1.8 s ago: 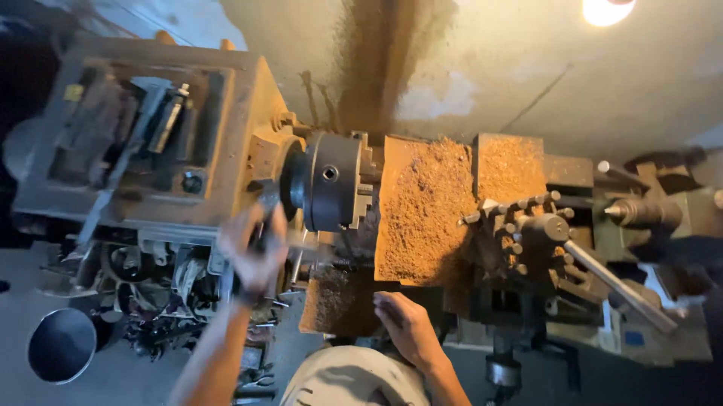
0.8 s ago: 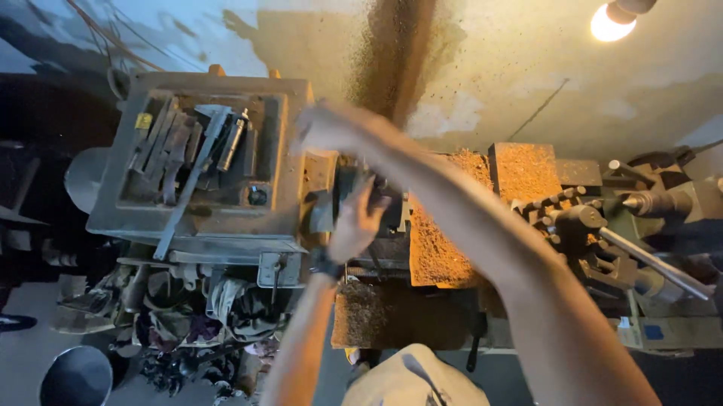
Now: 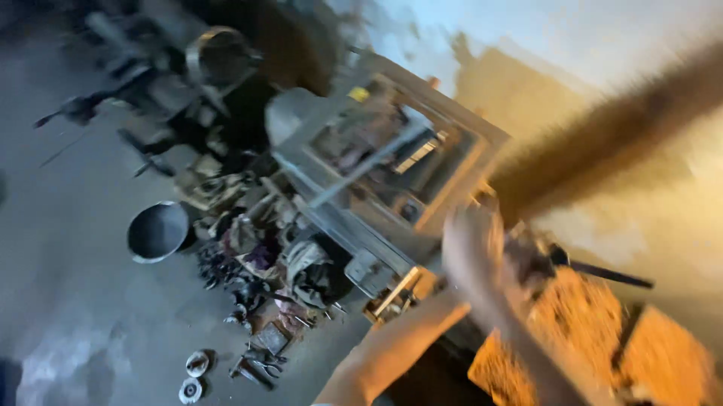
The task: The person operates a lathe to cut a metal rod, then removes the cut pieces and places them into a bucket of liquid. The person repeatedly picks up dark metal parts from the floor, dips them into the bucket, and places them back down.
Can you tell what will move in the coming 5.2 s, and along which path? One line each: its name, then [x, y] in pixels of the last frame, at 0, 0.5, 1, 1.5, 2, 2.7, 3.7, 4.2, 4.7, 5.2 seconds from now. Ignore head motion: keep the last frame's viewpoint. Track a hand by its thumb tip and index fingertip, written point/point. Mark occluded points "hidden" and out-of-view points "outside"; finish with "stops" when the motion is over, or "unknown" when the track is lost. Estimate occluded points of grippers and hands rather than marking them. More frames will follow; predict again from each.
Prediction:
T-handle chuck key: [557, 257] [556, 261] [586, 276] [576, 296] [551, 299] [502, 274] [558, 296] [654, 350] [654, 350] hidden
small dark metal workpiece: hidden hidden hidden hidden hidden [527, 330] hidden hidden outside outside
left hand: [545, 288]/[549, 257] [559, 287]/[551, 258] [568, 301]/[573, 276] [562, 313]/[569, 298] [541, 313]/[546, 303] [494, 290]/[493, 284] [547, 303]/[543, 287] outside/[548, 382] outside outside
right hand: [573, 180]/[571, 193] [536, 192]/[540, 204] [690, 269]/[682, 256] [560, 213]/[558, 221] [555, 242]/[550, 249] [520, 355]/[551, 338] [542, 338]/[528, 328] outside outside outside

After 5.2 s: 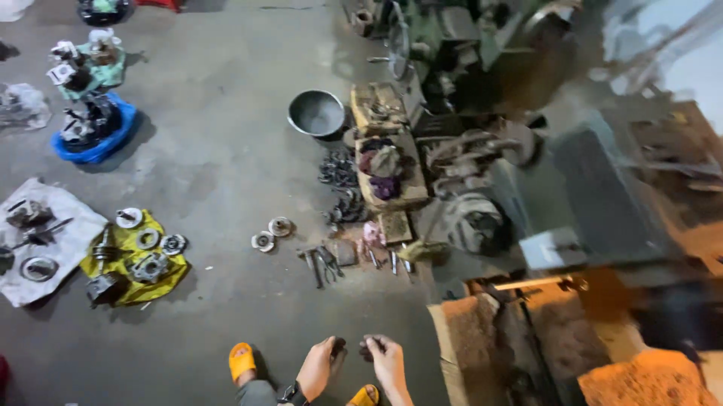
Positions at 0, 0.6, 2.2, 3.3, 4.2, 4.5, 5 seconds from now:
small dark metal workpiece: [338, 346] [195, 267] hidden hidden hidden hidden hidden
bunch of dark curved clutch shoes: hidden hidden hidden hidden [369, 189] [344, 181] [328, 155]
left hand: [343, 352]/[340, 347] [205, 269]/[208, 265] unknown
right hand: [369, 340]/[363, 339] [197, 268]/[198, 268] unknown

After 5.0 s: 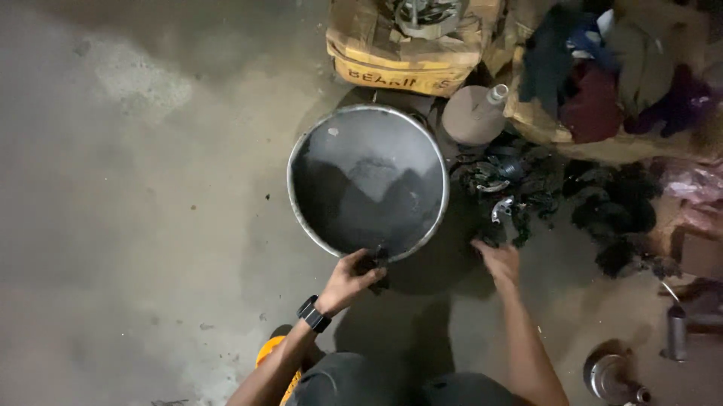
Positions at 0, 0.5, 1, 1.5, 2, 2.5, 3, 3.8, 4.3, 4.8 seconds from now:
bunch of dark curved clutch shoes: [375, 266] [370, 228] [356, 205] [370, 193] stops
bunch of dark curved clutch shoes: [490, 236] [438, 231] [377, 219] hidden hidden hidden hidden hidden hidden hidden
bunch of dark curved clutch shoes: hidden hidden [509, 209] [501, 184] [491, 193] [495, 225] [443, 209] [394, 220] [390, 218] [401, 209]
left hand: [380, 274]/[382, 262] [378, 238]/[373, 230] [362, 207]/[356, 204] [398, 201]/[397, 189] [389, 208]/[389, 194] [360, 212]/[359, 202] [377, 224]/[377, 211] [376, 227]/[376, 217] [370, 225]/[362, 215] [368, 218]/[366, 205]
right hand: [480, 248]/[491, 252] [425, 236]/[440, 220] [433, 206]/[432, 189] [490, 199]/[487, 185] [473, 215]/[493, 185] [486, 223]/[496, 228] [435, 224]/[435, 214] [401, 228]/[410, 223] [394, 222]/[399, 212] [406, 215]/[410, 209]

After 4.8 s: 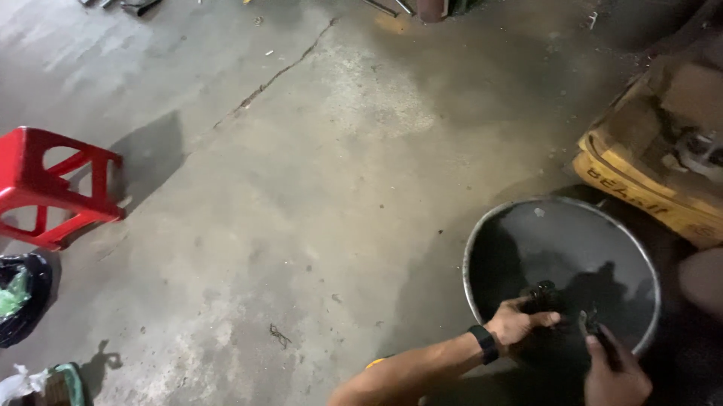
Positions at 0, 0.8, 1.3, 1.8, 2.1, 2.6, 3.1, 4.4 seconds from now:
bunch of dark curved clutch shoes: [594, 332] [588, 305] [572, 238] [599, 276] [599, 276] [599, 276] hidden hidden
bunch of dark curved clutch shoes: hidden hidden hidden outside outside outside [616, 340] [553, 295]
dark curved clutch shoe: hidden hidden hidden [702, 350] [704, 361] outside [530, 259] hidden
left hand: [555, 316]/[550, 301] [575, 319]/[577, 311] [538, 257]/[541, 239] [606, 319]/[632, 292] [677, 399]/[684, 399] outside [553, 273]/[554, 263] [483, 241]/[478, 231]
right hand: [591, 339]/[599, 337] [600, 329]/[597, 311] outside outside outside outside [607, 348]/[617, 336] outside

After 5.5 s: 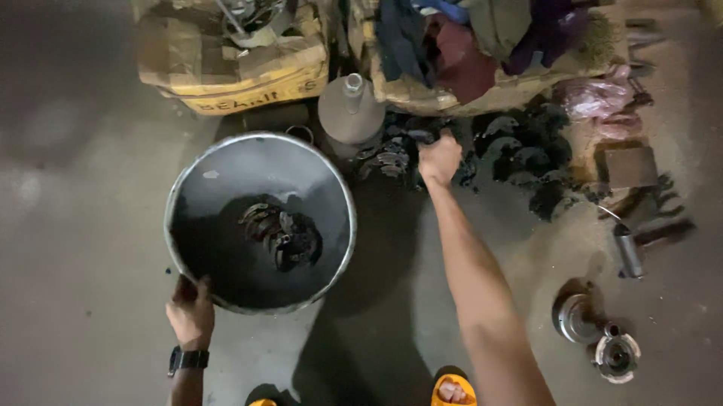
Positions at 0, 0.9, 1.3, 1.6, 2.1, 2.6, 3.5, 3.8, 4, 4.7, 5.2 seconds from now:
stack of dark curved clutch shoes: hidden hidden [419, 147] [410, 144] [396, 155] [401, 160] [274, 242] [274, 242] [274, 242] [274, 242] hidden
bunch of dark curved clutch shoes: hidden hidden hidden hidden hidden hidden [384, 186] [384, 186] [384, 186] [384, 186] [369, 188]
left hand: [204, 277]/[199, 272] [202, 279]/[193, 274] [201, 279]/[193, 275] [202, 278]/[197, 280] [206, 278]/[198, 274] [205, 279]/[198, 272] [211, 276]/[201, 270] [207, 275]/[201, 275] [208, 275]/[201, 275] [210, 276]/[202, 276] [312, 234]/[313, 222]
right hand: [420, 142]/[438, 142] [408, 156]/[414, 141] [406, 158]/[418, 140] [391, 170]/[408, 140] [383, 179]/[406, 150] [393, 171]/[398, 155] [430, 190]/[425, 162] [450, 186]/[436, 167] [446, 185]/[438, 170] [424, 188]/[435, 164] [383, 200]/[389, 176]

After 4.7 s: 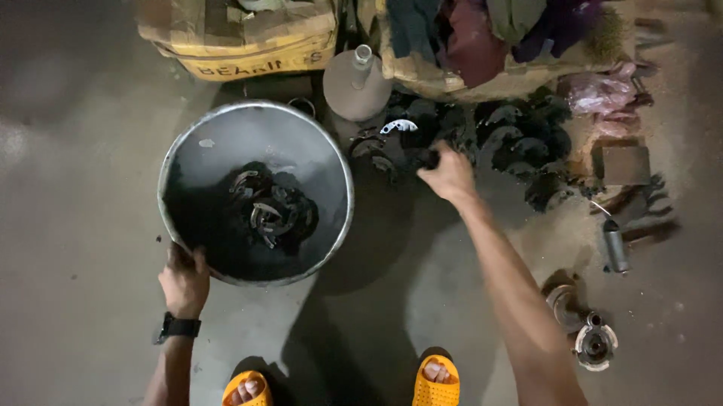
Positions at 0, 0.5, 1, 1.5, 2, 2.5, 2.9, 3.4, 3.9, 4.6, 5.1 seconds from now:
bunch of dark curved clutch shoes: [381, 165] [365, 169] [338, 196] [321, 214] [321, 214] [321, 214] [321, 214] hidden hidden hidden hidden
bunch of dark curved clutch shoes: [428, 159] [438, 177] [438, 177] [438, 177] [438, 177] [438, 177] [447, 175] [420, 233] [396, 207] [328, 224] [305, 147]
dark curved clutch shoe: hidden hidden hidden hidden hidden hidden hidden hidden [406, 194] [402, 184] [444, 141]
left hand: [199, 250]/[190, 250] [305, 212]/[307, 200] [267, 223]/[264, 206] [258, 256]/[255, 235] [352, 258]/[354, 241] [399, 250]/[401, 236] [389, 259]/[394, 240] [415, 243]/[398, 235] [394, 217]/[392, 223] [351, 230]/[337, 210] [352, 174]/[341, 156]
right hand: [421, 172]/[433, 149] [379, 183]/[386, 159] [330, 214]/[344, 183] [370, 238]/[371, 220] [433, 240]/[431, 230] [451, 199]/[456, 191] [443, 191]/[451, 169] [428, 229]/[429, 217] [402, 200]/[409, 181] [409, 197]/[412, 188] [434, 143]/[434, 131]

